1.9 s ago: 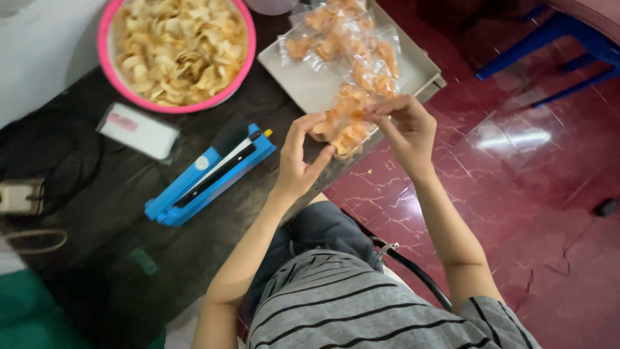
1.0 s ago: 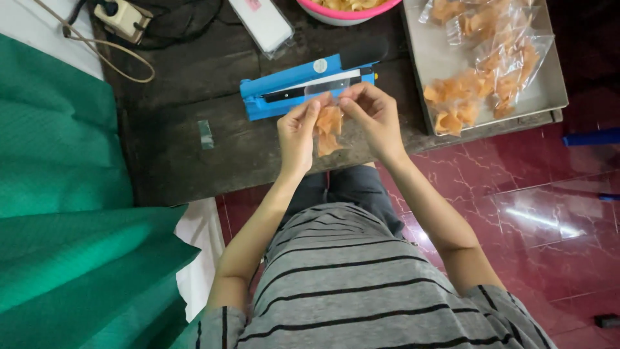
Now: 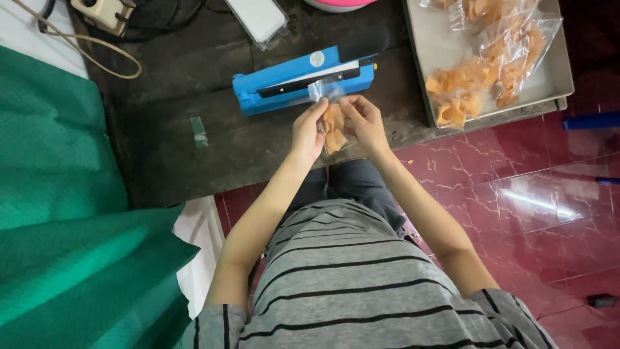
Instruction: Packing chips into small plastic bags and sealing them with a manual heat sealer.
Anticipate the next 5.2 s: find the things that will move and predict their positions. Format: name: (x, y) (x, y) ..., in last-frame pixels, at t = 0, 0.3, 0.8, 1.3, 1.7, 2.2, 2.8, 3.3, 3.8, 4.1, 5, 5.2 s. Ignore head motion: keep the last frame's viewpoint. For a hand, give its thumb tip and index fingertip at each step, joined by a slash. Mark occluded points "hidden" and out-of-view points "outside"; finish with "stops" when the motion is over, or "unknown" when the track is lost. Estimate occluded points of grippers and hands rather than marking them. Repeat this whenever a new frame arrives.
small clear bag of chips: (331, 121) (333, 109) (331, 99) (329, 94) (331, 93) (331, 93) (330, 93) (331, 84) stops
left hand: (327, 98)/(326, 100) (327, 88)/(327, 91) (300, 52)/(302, 46) (300, 33)/(301, 26) (301, 38)/(302, 28) (299, 33)/(300, 26) (301, 39)/(303, 31) (310, 41)/(305, 24) (314, 42)/(311, 29) (314, 39)/(312, 33) (311, 35)/(313, 34) (309, 33)/(310, 32)
right hand: (340, 102)/(339, 106) (343, 88)/(342, 92) (339, 79)/(344, 83) (342, 70)/(352, 83) (342, 70)/(356, 82) (342, 70)/(357, 81) (342, 69)/(359, 78) (388, 27)/(396, 31) (327, 21)/(330, 4) (331, 13)/(334, 8) (337, 10)/(338, 10) (338, 11)/(338, 9)

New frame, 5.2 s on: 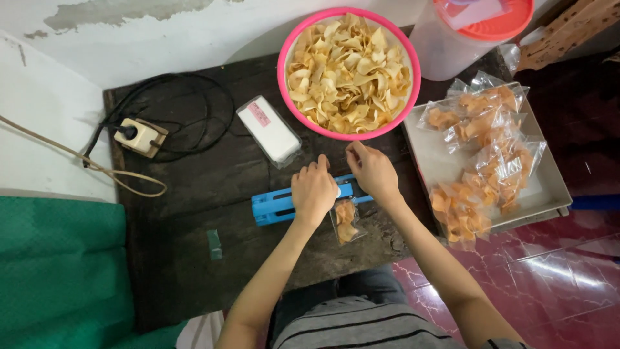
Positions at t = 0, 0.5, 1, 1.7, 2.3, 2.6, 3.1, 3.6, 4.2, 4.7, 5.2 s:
small clear bag of chips: (346, 220) (346, 220) (346, 220) (346, 220) (346, 220) (346, 220) (347, 214) (349, 225) (376, 232) (497, 245) (511, 255)
left hand: (325, 173)/(325, 170) (325, 174)/(327, 171) (324, 173)/(327, 172) (325, 174)/(326, 173) (325, 175)/(323, 173) (321, 176)/(320, 173) (316, 174)/(321, 177) (314, 176)/(321, 177) (325, 182)/(331, 173) (490, 273)/(478, 225) (515, 242)/(513, 236)
right hand: (350, 156)/(350, 153) (348, 156)/(348, 155) (347, 157)/(348, 156) (347, 157)/(347, 155) (352, 158)/(352, 157) (374, 204)/(370, 201) (350, 227)/(355, 217) (350, 232)/(351, 234) (373, 242)/(377, 246) (463, 245)/(475, 240) (469, 258)/(484, 250)

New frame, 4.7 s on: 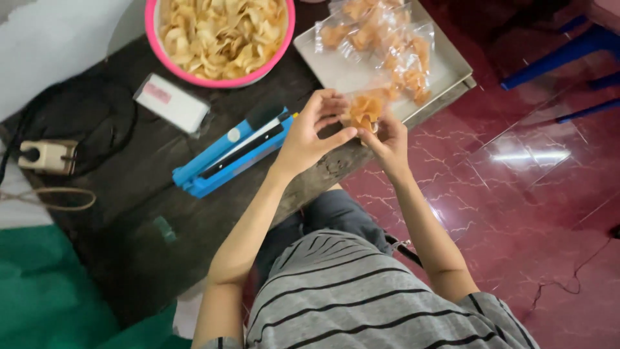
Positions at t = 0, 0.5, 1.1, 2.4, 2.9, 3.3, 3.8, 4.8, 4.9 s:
small clear bag of chips: (365, 110) (367, 113) (371, 107) (341, 121) (330, 98) (367, 57) (356, 37) (349, 62) (349, 62)
left hand: (358, 134)/(341, 97) (350, 90)/(351, 87) (358, 88)/(355, 97) (364, 141)/(350, 132) (350, 103)/(347, 97) (364, 93)/(329, 58) (363, 63)/(344, 40) (387, 121)/(397, 115) (386, 120)/(396, 113)
right hand: (356, 129)/(365, 120) (361, 137)/(371, 125) (384, 83)/(385, 82) (382, 43)/(358, 32) (348, 90)/(338, 73) (390, 27)/(392, 24) (371, 15)/(373, 2) (396, 129)/(398, 114) (396, 123)/(400, 118)

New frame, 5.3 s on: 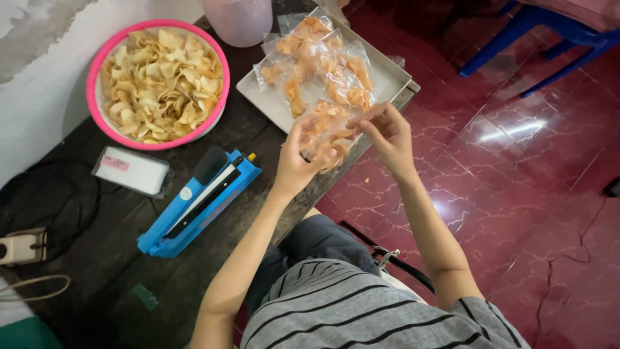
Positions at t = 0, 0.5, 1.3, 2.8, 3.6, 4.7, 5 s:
small clear bag of chips: (325, 130) (225, 224) (210, 253) (205, 223) (207, 220) stops
left hand: (340, 152)/(318, 116) (217, 197)/(221, 185) (201, 231)/(203, 234) (161, 184)/(158, 182) (169, 186)/(166, 184) (170, 185)/(171, 184) (171, 184)/(174, 185)
right hand: (358, 122)/(360, 120) (243, 180)/(246, 177) (215, 235)/(218, 233) (216, 200)/(221, 202) (216, 197)/(223, 199) (222, 195)/(229, 191) (225, 173)/(237, 167)

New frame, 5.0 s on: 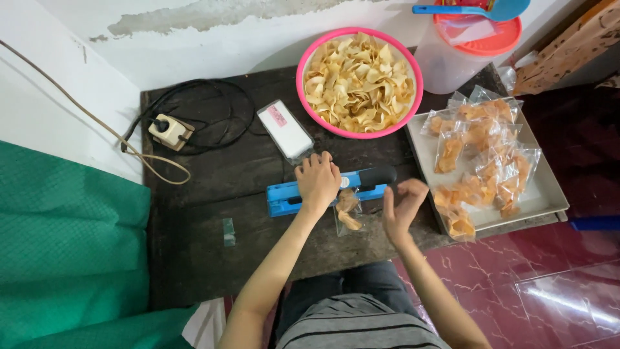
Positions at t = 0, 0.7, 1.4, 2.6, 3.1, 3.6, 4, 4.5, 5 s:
small clear bag of chips: (348, 211) (348, 211) (348, 211) (348, 211) (348, 211) (348, 211) (348, 211) (348, 211) (372, 225)
left hand: (331, 164)/(328, 165) (334, 163)/(329, 164) (330, 165)/(330, 159) (331, 166)/(332, 163) (329, 167)/(331, 163) (331, 161)/(332, 162) (316, 160)/(323, 155) (328, 223)/(329, 219) (373, 226)/(366, 216)
right hand: (387, 185)/(404, 188) (352, 155)/(347, 153) (366, 155)/(352, 150) (364, 155)/(352, 153) (364, 156)/(351, 153) (364, 152)/(352, 152) (369, 163)/(352, 168) (379, 224)/(383, 216) (381, 222)/(380, 221)

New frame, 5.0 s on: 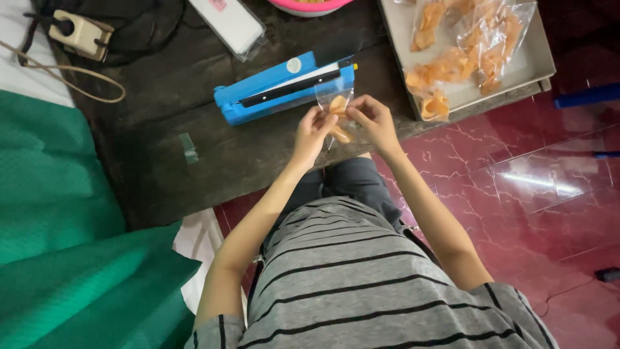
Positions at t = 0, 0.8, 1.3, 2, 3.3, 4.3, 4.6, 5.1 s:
small clear bag of chips: (337, 114) (445, 100) (482, 46) (440, 20) (416, 24) stops
small clear bag of chips: hidden hidden hidden hidden (462, 50) (494, 27) (462, 47) (347, 83)
left hand: (338, 114)/(331, 106) (460, 81)/(453, 79) (500, 19)/(491, 20) (428, 9)/(428, 3) (465, 41)/(457, 34) (524, 24)/(526, 1) (477, 24)/(467, 22) (338, 66)/(318, 78)
right hand: (347, 109)/(346, 108) (483, 91)/(483, 95) (523, 36)/(523, 35) outside (462, 81)/(485, 35) (525, 12)/outside (485, 24)/(500, 19) (363, 57)/(371, 65)

